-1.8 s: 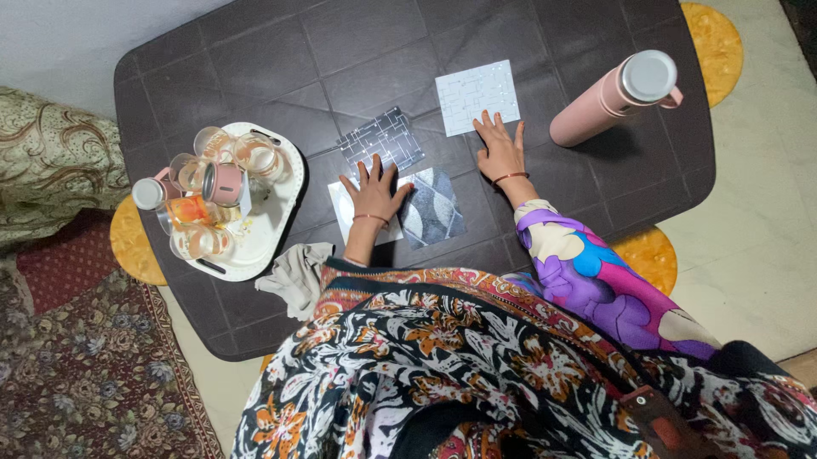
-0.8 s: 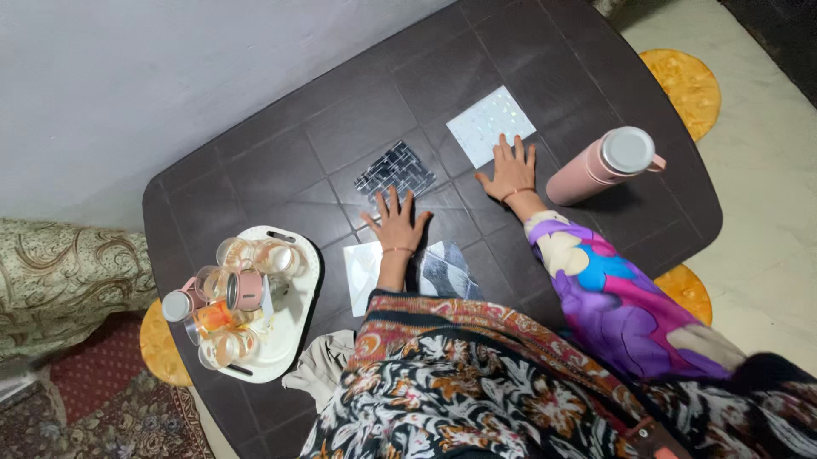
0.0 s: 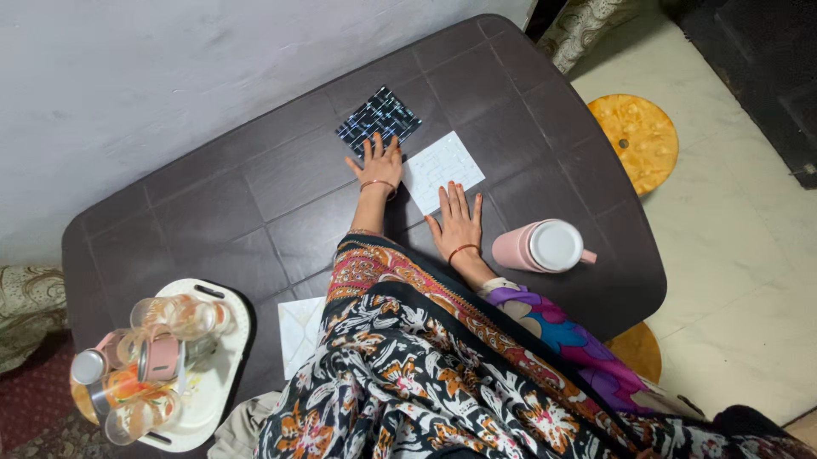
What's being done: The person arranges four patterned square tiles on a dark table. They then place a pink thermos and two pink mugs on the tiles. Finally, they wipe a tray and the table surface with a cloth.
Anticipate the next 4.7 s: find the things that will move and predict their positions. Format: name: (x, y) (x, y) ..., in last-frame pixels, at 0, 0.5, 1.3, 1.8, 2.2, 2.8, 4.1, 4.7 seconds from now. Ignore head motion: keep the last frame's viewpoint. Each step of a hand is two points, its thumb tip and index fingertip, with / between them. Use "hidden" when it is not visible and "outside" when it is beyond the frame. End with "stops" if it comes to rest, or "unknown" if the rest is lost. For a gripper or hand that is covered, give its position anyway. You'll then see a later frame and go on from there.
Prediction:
black tile with white lines: (379, 124) (412, 122) (417, 118) stops
white and beige diamond tile: (301, 331) (301, 331) (301, 331) (301, 331) (301, 331) (301, 331) (326, 168) (352, 138)
left hand: (396, 151)/(394, 136) (416, 152)/(423, 141) (418, 168)/(429, 141) (417, 168)/(429, 141) (417, 170)/(430, 142) (397, 173)/(384, 138) (342, 206)/(349, 181) (350, 175)/(364, 164)
right hand: (428, 216)/(443, 187) (436, 207)/(447, 182) (427, 206)/(443, 184) (427, 210)/(443, 186) (427, 211)/(443, 186) (426, 214)/(446, 184) (438, 271)/(427, 254) (446, 272)/(432, 257)

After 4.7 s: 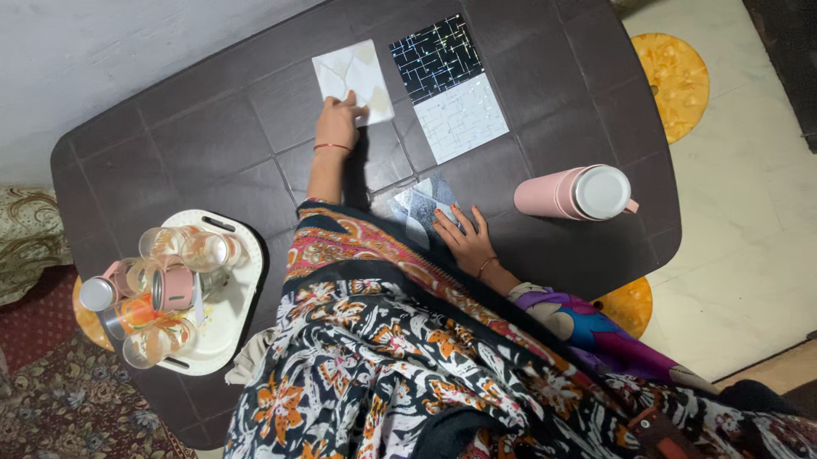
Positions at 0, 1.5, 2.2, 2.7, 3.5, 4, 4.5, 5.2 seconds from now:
white and beige diamond tile: (352, 84) (355, 79) (329, 87) stops
blue-gray wavy tile: (426, 210) (401, 172) (405, 189) (389, 171) (386, 151) (392, 154) (395, 150) (375, 160)
tall pink thermos: (571, 195) (571, 195) (571, 195) (571, 195) (571, 195) (571, 195) (571, 195) (418, 271)
left hand: (349, 128)/(365, 115) (349, 106)/(353, 86) (434, 217)/(398, 189) (415, 185)/(377, 163) (364, 169)/(384, 142) (383, 178)/(398, 156) (404, 175)/(411, 137) (440, 258)/(418, 233)
right hand: (452, 239)/(438, 223) (402, 214)/(408, 183) (448, 163)/(457, 134) (451, 161)/(461, 133) (449, 161)/(464, 132) (452, 157)/(469, 133) (434, 185)/(446, 152) (491, 279)/(483, 267)

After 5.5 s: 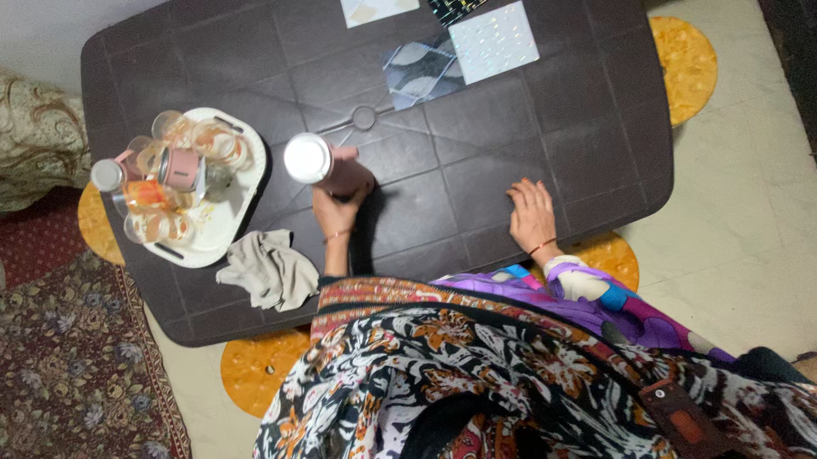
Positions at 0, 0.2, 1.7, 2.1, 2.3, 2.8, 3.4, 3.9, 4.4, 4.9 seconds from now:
white textured tile: (494, 42) (494, 42) (494, 51) (493, 54) stops
tall pink thermos: (327, 168) (326, 156) (331, 158) (312, 146) stops
left hand: (369, 188)/(336, 172) (363, 180)/(322, 156) (363, 185)/(325, 175) (413, 175)/(394, 166) (429, 109)/(413, 82) (439, 102)/(423, 76) (442, 98)/(427, 72) stops
right hand: (516, 209)/(510, 191) (516, 210)/(510, 192) (494, 83)/(500, 48) (498, 83)/(499, 53) (495, 85)/(497, 54) (489, 86)/(493, 50) (488, 87)/(494, 51) (489, 89)/(495, 55) stops

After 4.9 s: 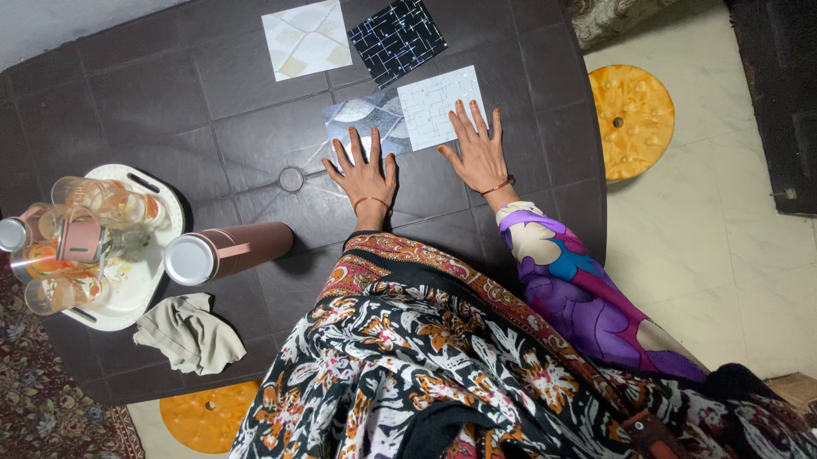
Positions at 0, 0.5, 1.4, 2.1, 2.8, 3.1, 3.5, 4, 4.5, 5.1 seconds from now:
black tile with white lines: (397, 41) (397, 41) (397, 41) (397, 41) (397, 41) (395, 39) (421, 38) (430, 41) (427, 50) (424, 51)
left hand: (390, 157)/(375, 129) (392, 158)/(375, 130) (392, 162)/(376, 134) (393, 162)/(375, 133) (392, 179)/(356, 155) stops

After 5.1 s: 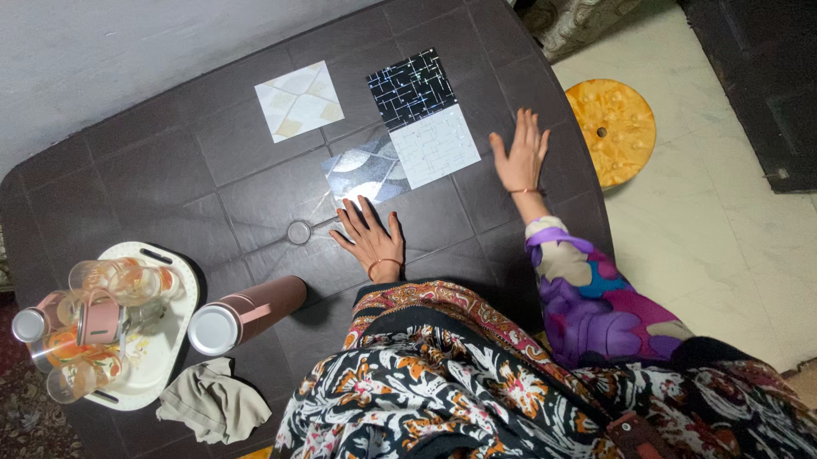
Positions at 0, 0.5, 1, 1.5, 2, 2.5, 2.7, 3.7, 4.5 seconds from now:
white and beige diamond tile: (299, 101) (299, 101) (299, 101) (315, 103) (329, 108) (338, 115) stops
left hand: (392, 215)/(358, 196) (395, 212)/(359, 193) (345, 177)/(337, 164) (315, 126)/(311, 126) (335, 132)/(326, 137) (346, 139)/(334, 142) (348, 139)/(336, 143) (347, 141)/(336, 141) (343, 144)/(336, 138)
right hand: (493, 135)/(524, 110) (456, 187)/(500, 156) (463, 201)/(502, 169) (466, 201)/(505, 170) (463, 191)/(500, 158) stops

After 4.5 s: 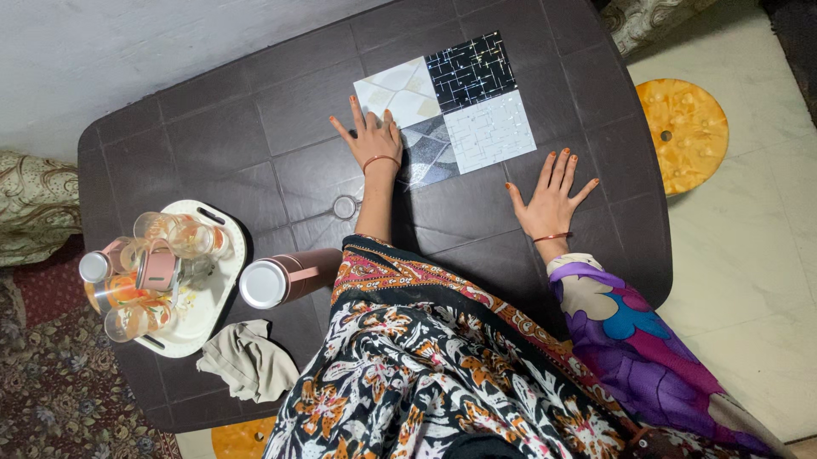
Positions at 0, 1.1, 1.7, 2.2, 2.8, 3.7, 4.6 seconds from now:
white and beige diamond tile: (397, 97) (400, 97) (400, 94) (399, 94) (401, 97) (392, 211) (392, 211)
tall pink thermos: (295, 275) (295, 275) (295, 275) (295, 275) (295, 275) (295, 275) (357, 230)
light gray cloth: (246, 361) (246, 361) (246, 361) (246, 361) (246, 361) (246, 361) (296, 331)
left hand: (393, 123)/(386, 115) (435, 152)/(404, 107) (431, 148)/(403, 104) (432, 147)/(402, 101) (431, 147)/(403, 96) (486, 321)/(487, 302) (336, 344)/(307, 327)
right hand: (511, 185)/(554, 156) (510, 186)/(555, 156) (512, 185)/(556, 155) (511, 185)/(556, 155) (513, 186)/(558, 157) (544, 175)/(560, 151) (357, 267)/(383, 201)

